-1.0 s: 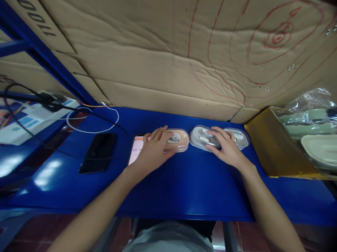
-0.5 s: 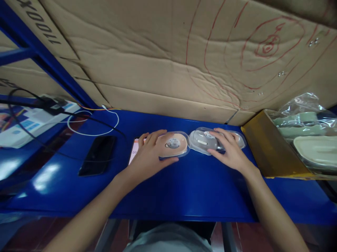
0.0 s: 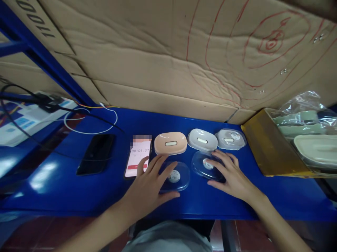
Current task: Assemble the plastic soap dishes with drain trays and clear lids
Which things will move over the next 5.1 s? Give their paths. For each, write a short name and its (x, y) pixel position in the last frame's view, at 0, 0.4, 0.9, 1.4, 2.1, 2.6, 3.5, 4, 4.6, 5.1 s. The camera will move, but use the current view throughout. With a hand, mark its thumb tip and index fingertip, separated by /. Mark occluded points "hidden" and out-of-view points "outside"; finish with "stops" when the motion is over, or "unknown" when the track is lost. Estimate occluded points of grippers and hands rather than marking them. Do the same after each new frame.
peach drain tray: (171, 143) (172, 143) (172, 142) (174, 140) (174, 160) (176, 161) (175, 188) (176, 185) (177, 187) (170, 154)
light gray drain tray: (203, 141) (200, 138) (201, 139) (200, 136) (207, 158) (207, 157) (209, 178) (208, 168) (206, 169) (203, 170)
clear lid with sticker: (173, 176) (173, 132) stops
clear lid with sticker: (207, 165) (202, 127) stops
left hand: (177, 184)/(177, 161) (174, 153)/(176, 139) (172, 152)/(174, 143) (172, 153)/(176, 142) (170, 170)/(178, 160) (174, 175)/(178, 163) (177, 204)/(180, 187) (176, 192)/(180, 172) (173, 201)/(181, 179) (167, 165)/(173, 149)
right hand: (209, 177)/(206, 160) (197, 147)/(197, 133) (198, 147)/(199, 139) (198, 145)/(198, 135) (206, 171)/(205, 159) (208, 168)/(206, 157) (210, 194)/(203, 175) (207, 168)/(201, 154) (202, 167)/(196, 157) (199, 168)/(192, 157)

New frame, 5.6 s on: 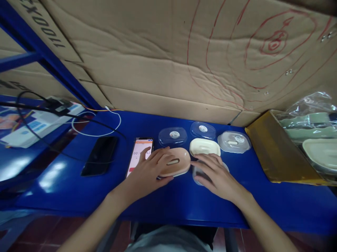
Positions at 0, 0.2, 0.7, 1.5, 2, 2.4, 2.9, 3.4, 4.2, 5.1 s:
peach drain tray: (173, 162) (172, 163) (173, 164) (175, 162) (175, 162) (173, 163) (165, 152) stops
light gray drain tray: (203, 174) (208, 173) (213, 163) (206, 147) (208, 148) (208, 148) (207, 148) (202, 148) (206, 150) (200, 151)
left hand: (169, 172)/(176, 160) (168, 173)/(176, 161) (168, 173)/(180, 164) (174, 176)/(183, 164) (162, 173)/(170, 159) (163, 173)/(170, 161) (196, 161)/(203, 142) (191, 155)/(195, 146) (195, 156)/(198, 148) (156, 137)/(165, 130)
right hand: (196, 178)/(189, 165) (204, 186)/(197, 161) (217, 176)/(212, 154) (210, 158)/(205, 146) (189, 175)/(183, 167) (188, 175)/(183, 171) (211, 159)/(210, 144) (207, 160)/(203, 149) (210, 161)/(206, 149) (184, 137)/(176, 126)

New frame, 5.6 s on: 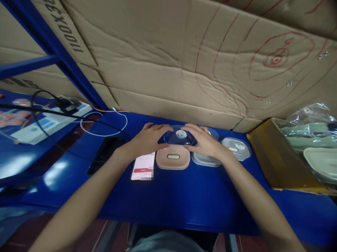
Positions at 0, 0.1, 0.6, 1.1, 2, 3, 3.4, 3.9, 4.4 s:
peach drain tray: (173, 157) (173, 157) (173, 157) (170, 153) (172, 153) (178, 157) (178, 158) (171, 134) (171, 134)
clear lid with sticker: (178, 137) (178, 142) (173, 153) (172, 153) (174, 151) (179, 155) (179, 156) (171, 131) (171, 131)
left hand: (168, 144)/(172, 133) (166, 150)/(171, 138) (161, 167)/(165, 150) (162, 164)/(167, 150) (165, 161)/(169, 149) (168, 167)/(172, 153) (168, 167)/(171, 152) (194, 148)/(198, 135) (198, 136)/(207, 126)
right hand: (184, 145)/(180, 129) (185, 151)/(181, 136) (179, 167)/(175, 151) (180, 168)/(172, 151) (179, 167)/(175, 149) (194, 153)/(191, 141) (206, 141)/(202, 134) (217, 133)/(214, 127) (216, 134)/(210, 129)

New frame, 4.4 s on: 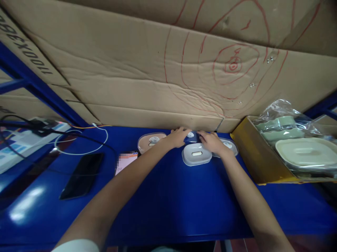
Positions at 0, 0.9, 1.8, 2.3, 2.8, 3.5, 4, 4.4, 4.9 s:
peach drain tray: (151, 143) (151, 143) (151, 143) (152, 143) (158, 137) stops
light gray drain tray: (197, 154) (197, 154) (190, 154) (191, 149) (191, 139) stops
gray drain tray: (229, 148) (229, 148) (229, 148) (229, 148) (221, 149) (189, 173) (182, 200) (182, 200) (181, 188)
clear lid with sticker: (152, 141) (152, 141) (152, 141) (153, 141) (158, 135) stops
clear lid with sticker: (191, 136) (196, 154) (188, 152) (191, 146) (191, 136) stops
clear lid with sticker: (228, 146) (228, 146) (228, 146) (228, 146) (223, 146) (189, 169) (178, 156) (176, 156) (173, 154)
left hand: (183, 142)/(191, 131) (196, 168)/(194, 156) (180, 163)/(184, 153) (161, 150)/(160, 144) (185, 176)/(189, 166) (185, 189)/(191, 164) (175, 169)/(177, 153) (176, 169)/(182, 159) (172, 202)/(181, 174)
right hand: (200, 138)/(194, 133) (205, 160)/(199, 150) (195, 165)/(192, 153) (200, 158)/(198, 145) (228, 147)/(228, 141) (196, 185)/(193, 161) (195, 169)/(190, 160) (193, 231)/(180, 195) (190, 209)/(178, 188)

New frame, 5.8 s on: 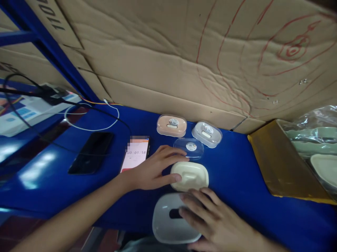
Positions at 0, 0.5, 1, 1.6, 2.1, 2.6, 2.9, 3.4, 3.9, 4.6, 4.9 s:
gray drain tray: (176, 218) (178, 210) (178, 210) (179, 209) (193, 172) (190, 170) (188, 172) stops
clear lid with sticker: (189, 148) (189, 148) (189, 148) (189, 148) (189, 148) (189, 148) (189, 148) (190, 147) (193, 148) (190, 159) (190, 165)
cream soap dish base: (190, 176) (188, 171) (187, 171) (190, 170) (181, 185) (181, 184) hidden hidden hidden hidden hidden
left hand: (181, 178)/(190, 162) (180, 172)/(187, 161) (176, 167)/(181, 161) (180, 178)/(189, 165) (177, 188)/(189, 164) (175, 185)/(187, 164) (174, 184)/(185, 167) (178, 161)/(181, 146) (180, 161)/(185, 145) (179, 174)/(186, 160) (176, 176)/(185, 163)
right hand: (188, 251)/(181, 212) (199, 199)/(190, 180) (194, 214)/(187, 185) (190, 235)/(180, 204) (200, 189)/(198, 169) (200, 186)/(196, 170) (196, 188)/(188, 175) (207, 166)/(206, 148) (207, 166)/(206, 149) (205, 186)/(200, 169) (199, 188)/(194, 173)

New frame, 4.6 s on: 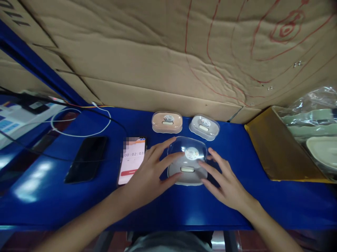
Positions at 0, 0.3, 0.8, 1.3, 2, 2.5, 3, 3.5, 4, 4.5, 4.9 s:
light gray drain tray: (204, 127) (204, 127) (204, 127) (204, 127) (204, 127) (204, 127) (213, 138) (222, 147) (206, 156) (202, 159) (202, 159)
gray drain tray: (187, 171) (187, 171) (187, 171) (189, 170) (188, 170) (188, 167) (188, 151) (205, 126) stops
clear lid with sticker: (205, 125) (205, 125) (205, 125) (205, 125) (205, 125) (205, 125) (214, 135) (221, 143) (203, 147) (204, 141) (201, 148)
clear lid with sticker: (188, 155) (189, 161) (190, 165) (190, 166) (190, 167) (190, 164) (188, 148) (204, 123) stops
left hand: (179, 171)/(185, 156) (177, 173)/(184, 160) (180, 179)/(185, 163) (181, 179)/(186, 162) (180, 181)/(187, 165) (177, 175)/(185, 162) (176, 158)/(184, 146) (197, 130)/(201, 118) (189, 173)/(201, 159) (185, 169)/(192, 160) (186, 169)/(191, 161)
right hand: (206, 179)/(199, 163) (201, 182)/(194, 168) (203, 181)/(197, 169) (201, 184)/(198, 175) (199, 183)/(198, 177) (205, 166)/(200, 156) (214, 147)/(218, 134) (222, 154)/(225, 141) (210, 156)/(207, 142) (214, 150)/(209, 141) (205, 159)/(204, 146)

